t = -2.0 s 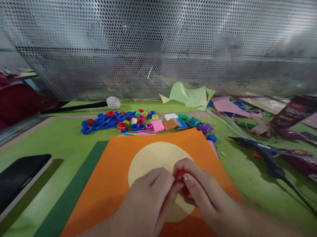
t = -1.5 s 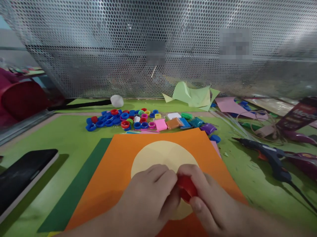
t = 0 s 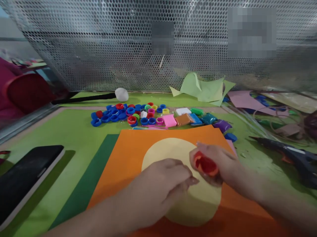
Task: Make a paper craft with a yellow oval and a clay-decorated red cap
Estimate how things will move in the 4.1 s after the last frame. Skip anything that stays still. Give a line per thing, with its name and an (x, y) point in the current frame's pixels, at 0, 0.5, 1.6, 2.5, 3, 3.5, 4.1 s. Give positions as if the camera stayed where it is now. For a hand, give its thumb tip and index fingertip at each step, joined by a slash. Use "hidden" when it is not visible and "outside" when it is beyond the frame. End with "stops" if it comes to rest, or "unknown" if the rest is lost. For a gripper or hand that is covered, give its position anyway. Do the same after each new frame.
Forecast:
red plastic bottle cap: (206, 165) (204, 181) (196, 172) (208, 202) (204, 193) (210, 198) (202, 177)
left hand: (193, 178)/(188, 195) (194, 178)/(191, 194) (202, 192)/(183, 186) (223, 222)/(199, 229) (213, 207)/(194, 219) (222, 208)/(201, 226) (198, 183)/(197, 203)
right hand: (190, 144)/(205, 169) (191, 155)/(196, 181) (198, 182)/(190, 172) (202, 228)/(192, 197) (197, 224)/(189, 186) (195, 228)/(198, 202) (202, 175)/(188, 179)

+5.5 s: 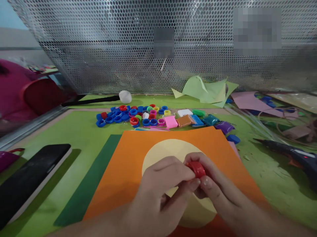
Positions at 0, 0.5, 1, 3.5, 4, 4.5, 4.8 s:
red plastic bottle cap: (197, 170) (200, 172) (200, 175) (194, 148) (203, 140) (246, 184) (232, 155)
left hand: (193, 177)/(197, 196) (200, 182)/(199, 183) (201, 189)/(201, 207) unknown
right hand: (199, 175)/(184, 169) (205, 167)/(184, 174) (206, 166)/(187, 169) (192, 139)/(189, 150) (205, 130)/(199, 140) (252, 160)/(239, 190) (234, 134)/(212, 151)

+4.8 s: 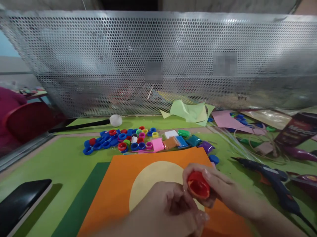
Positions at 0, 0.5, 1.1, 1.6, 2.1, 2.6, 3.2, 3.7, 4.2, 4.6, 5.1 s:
red plastic bottle cap: (199, 186) (186, 206) (179, 214) (176, 204) (181, 232) (180, 229) (180, 225) outside (179, 236) (180, 234) (178, 224)
left hand: (209, 213)/(200, 222) (177, 201)/(174, 216) (168, 216)/(172, 222) (164, 203)/(164, 212) (169, 223)/(167, 227) (171, 218)/(163, 225) (165, 212)/(162, 226) (170, 224)/(169, 230) (166, 222)/outside (172, 222)/(169, 224) (170, 219)/(165, 229)
right hand: (198, 166)/(186, 182) (184, 190)/(172, 183) (171, 199)/(167, 197) (175, 194)/(174, 200) (173, 209)/(170, 226) (174, 213)/(173, 224) (179, 199)/(173, 210) (173, 208)/(178, 229) (178, 210)/(170, 228) (174, 213)/(176, 226) (175, 208)/(177, 223)

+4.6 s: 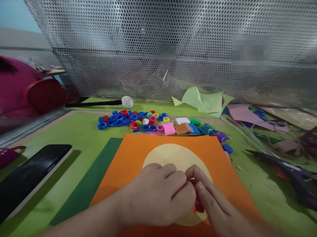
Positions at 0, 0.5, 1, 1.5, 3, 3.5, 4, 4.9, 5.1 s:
red plastic bottle cap: (198, 202) (194, 195) (197, 191) (197, 179) (216, 150) (204, 156) (190, 179) (196, 186) (197, 193)
left hand: (189, 191)/(183, 194) (187, 189)/(179, 198) (187, 186)/(182, 198) (193, 184)/(183, 196) unknown
right hand: (197, 182)/(193, 195) (195, 179)/(193, 194) (194, 170)/(194, 187) (193, 162)/(196, 175) (218, 139)/(207, 147) (203, 167)/(200, 147) (187, 196)/(187, 168) (197, 192)/(188, 190) (195, 201)/(185, 187)

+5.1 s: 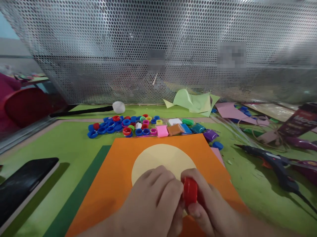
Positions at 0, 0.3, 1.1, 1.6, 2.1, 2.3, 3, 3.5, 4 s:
red plastic bottle cap: (190, 192) (190, 192) (188, 198) (181, 187) (185, 191) (185, 193) (184, 196) stops
left hand: (172, 194)/(181, 203) (172, 197)/(182, 206) (174, 189)/(179, 184) (171, 193)/(174, 207) (173, 186)/(174, 184) (172, 189)/(174, 190) (166, 190)/(173, 195) (164, 191)/(170, 194) (167, 178)/(165, 190)
right hand: (187, 201)/(179, 187) (180, 198)/(182, 191) (181, 177)/(183, 204) (184, 175)/(178, 195) (181, 171)/(183, 197) (187, 172)/(180, 196) (187, 177)/(180, 200) (181, 176)/(180, 198) (183, 173)/(177, 201)

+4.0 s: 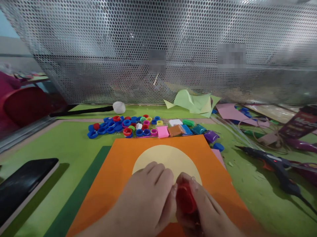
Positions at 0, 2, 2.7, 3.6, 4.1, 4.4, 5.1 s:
red plastic bottle cap: (186, 199) (183, 185) (176, 198) (181, 182) (178, 182) (181, 185) (183, 184)
left hand: (169, 180)/(167, 192) (174, 185)/(167, 197) (168, 184)/(162, 203) (166, 181)/(166, 192) (167, 182)/(167, 193) (167, 189)/(162, 204) (169, 187)/(162, 206)

